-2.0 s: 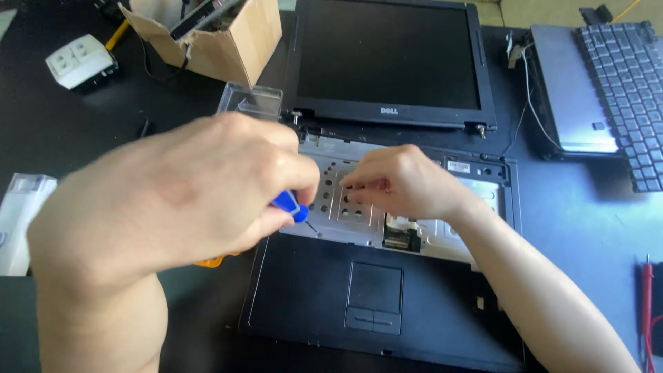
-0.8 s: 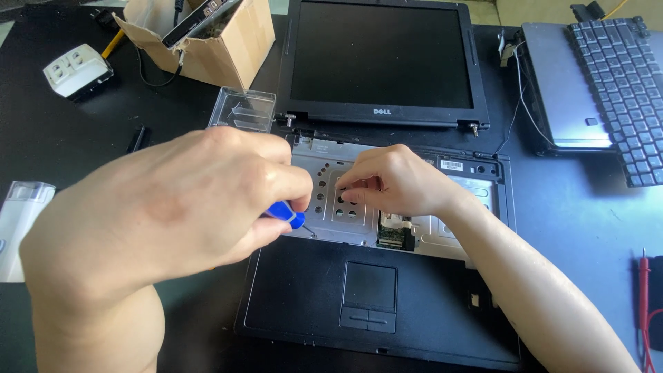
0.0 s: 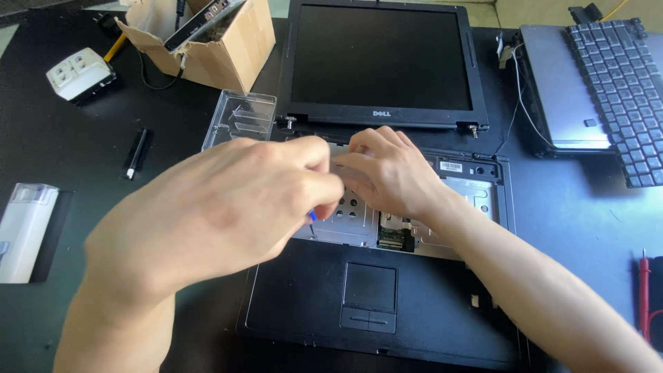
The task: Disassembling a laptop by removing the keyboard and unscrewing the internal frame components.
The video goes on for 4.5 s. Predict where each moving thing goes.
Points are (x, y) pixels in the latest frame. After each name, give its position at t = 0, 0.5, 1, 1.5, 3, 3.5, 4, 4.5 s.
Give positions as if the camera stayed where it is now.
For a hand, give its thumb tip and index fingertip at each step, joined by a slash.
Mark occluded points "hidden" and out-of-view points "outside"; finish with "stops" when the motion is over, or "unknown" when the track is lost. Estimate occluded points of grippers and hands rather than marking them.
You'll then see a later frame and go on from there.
blue and grey screwdriver: (310, 214) (344, 196) (338, 185) (329, 177) (313, 154) (237, 129) (206, 116) (289, 125)
left hand: (291, 190)/(280, 227) (361, 215)/(365, 184) (380, 171)/(343, 148) (365, 217)/(344, 178) (341, 174)/(322, 127) (280, 132)/(234, 92) (251, 119)/(194, 84) (298, 144)/(302, 119)
right hand: (341, 179)/(335, 162) (373, 157)/(374, 151) (353, 212)/(357, 174) (315, 218)/(341, 173) (331, 226)/(333, 216) (290, 187)/(302, 189) (279, 138)/(275, 122) (352, 162)/(340, 142)

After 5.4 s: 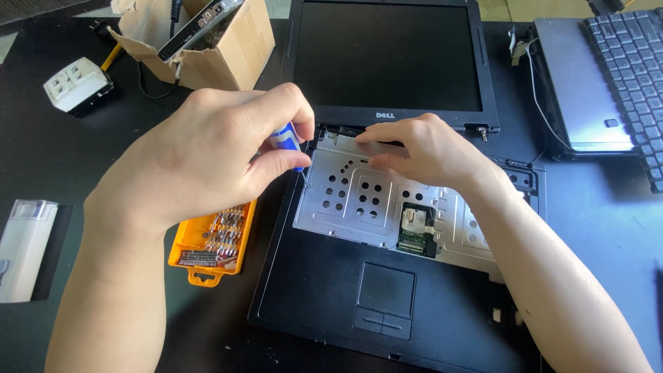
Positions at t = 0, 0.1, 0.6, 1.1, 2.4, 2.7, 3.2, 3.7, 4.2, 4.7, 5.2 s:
blue and grey screwdriver: (289, 144) (291, 144) (291, 146) (295, 137) (290, 149) (290, 152) (290, 140) (285, 128) (281, 132) (284, 128) (284, 136)
left hand: (300, 163)/(298, 138) (302, 165)/(299, 140) (304, 167)/(300, 145) (317, 155)/(286, 129) (320, 167)/(295, 122) (281, 151)/(327, 132) (309, 154)/(329, 100) (327, 141)/(314, 76) (322, 153)/(309, 90) (314, 133)/(285, 82) (306, 137)/(304, 78)
right hand: (369, 167)/(358, 150) (368, 168)/(358, 150) (368, 168)/(358, 149) (313, 181)/(318, 147) (295, 193)/(295, 156) (295, 165)/(284, 172) (298, 165)/(287, 159) (298, 165)/(305, 161) (296, 167)/(298, 162) (292, 169)/(301, 152) (291, 171)/(293, 151)

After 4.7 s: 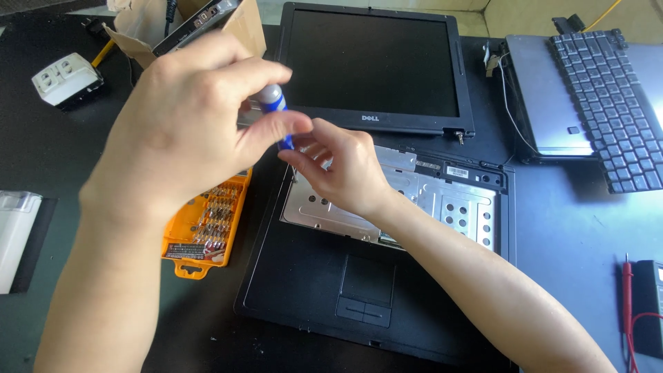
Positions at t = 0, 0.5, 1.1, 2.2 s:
blue and grey screwdriver: (279, 118) (279, 125) (277, 143) (258, 121)
left hand: (307, 121)/(281, 75) (299, 124)/(299, 71) (308, 135)/(329, 126) (293, 99)/(245, 95)
right hand: (284, 158)/(293, 143) (284, 159)/(286, 141) (300, 163)/(304, 164) (291, 185)/(296, 182)

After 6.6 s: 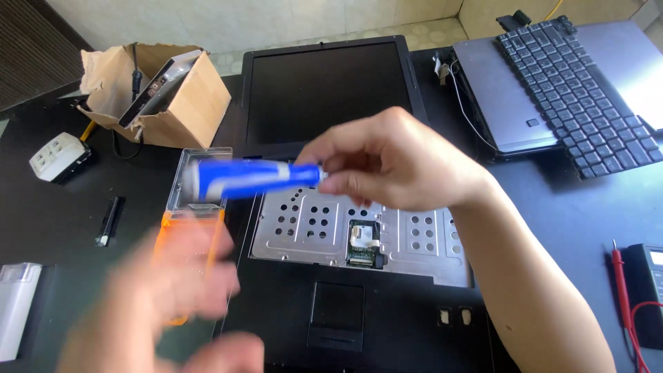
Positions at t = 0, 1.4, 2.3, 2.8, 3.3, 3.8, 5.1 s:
blue and grey screwdriver: (264, 177) (185, 139) (25, 154) (28, 201) (101, 145) (210, 149) (203, 154)
black laptop base with exposed metal plate: (357, 274) (358, 267) (357, 320) (363, 328) (360, 314) (361, 296) (357, 292)
left hand: (266, 322)/(162, 178) (212, 141)/(190, 124) outside/(8, 141) (20, 201)/(43, 155) (135, 153)/(115, 92) (228, 160)/(214, 134) (208, 146)/(193, 130)
right hand: (322, 189)/(302, 171) (347, 228)/(343, 164) (343, 271)/(342, 184) (357, 277)/(347, 184) (347, 264)/(344, 185) (338, 244)/(339, 179) (207, 182)/(222, 146)

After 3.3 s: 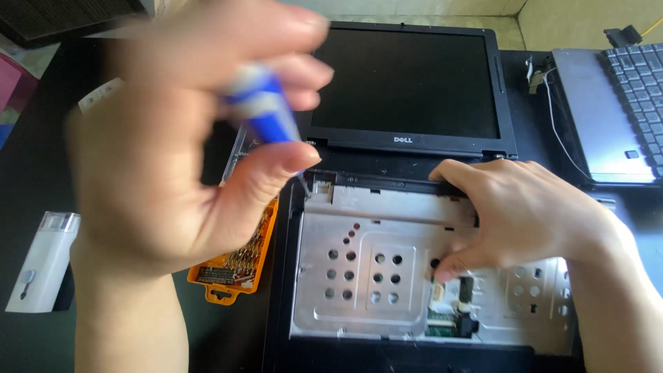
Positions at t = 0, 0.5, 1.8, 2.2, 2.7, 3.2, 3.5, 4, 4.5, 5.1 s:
blue and grey screwdriver: (271, 122) (330, 135) (312, 137) (314, 147) (318, 145) (323, 137) (325, 145) (319, 137) (313, 141) (310, 137)
black laptop base with exposed metal plate: (435, 337) (425, 312) (421, 305) stops
left hand: (306, 139)/(307, 54) (343, 150)/(343, 118) (329, 131)/(317, 109) (321, 130)/(334, 113) (351, 109)/(335, 83) (382, 131)/(327, 113) (336, 130)/(357, 107) (357, 137)/(343, 105) (356, 162)/(315, 118) (323, 150)/(331, 118)
right hand: (437, 283)/(437, 192) (415, 254)/(415, 181) (303, 168)/(324, 130) (317, 159)/(299, 137) (314, 158)/(311, 147) (313, 167)/(333, 166) (321, 165)/(316, 152) (318, 162)/(313, 149) (312, 161)/(328, 158) (317, 162)/(310, 157)

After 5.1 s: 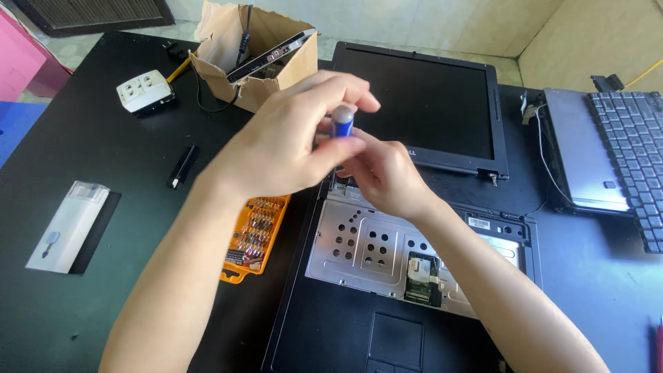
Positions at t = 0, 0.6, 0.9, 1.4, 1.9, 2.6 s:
blue and grey screwdriver: (342, 133) (331, 154) (333, 150) (330, 137) (314, 124) (240, 100)
left hand: (355, 142)/(365, 116) (346, 137)/(361, 138) (371, 146)/(361, 124) (340, 134)/(339, 109) (327, 117)/(320, 93) (257, 91)/(237, 61)
right hand: (342, 156)/(336, 152) (326, 177)/(325, 140) (342, 166)/(333, 158) (333, 171)/(327, 152) (333, 187)/(332, 180) (323, 173)/(320, 157)

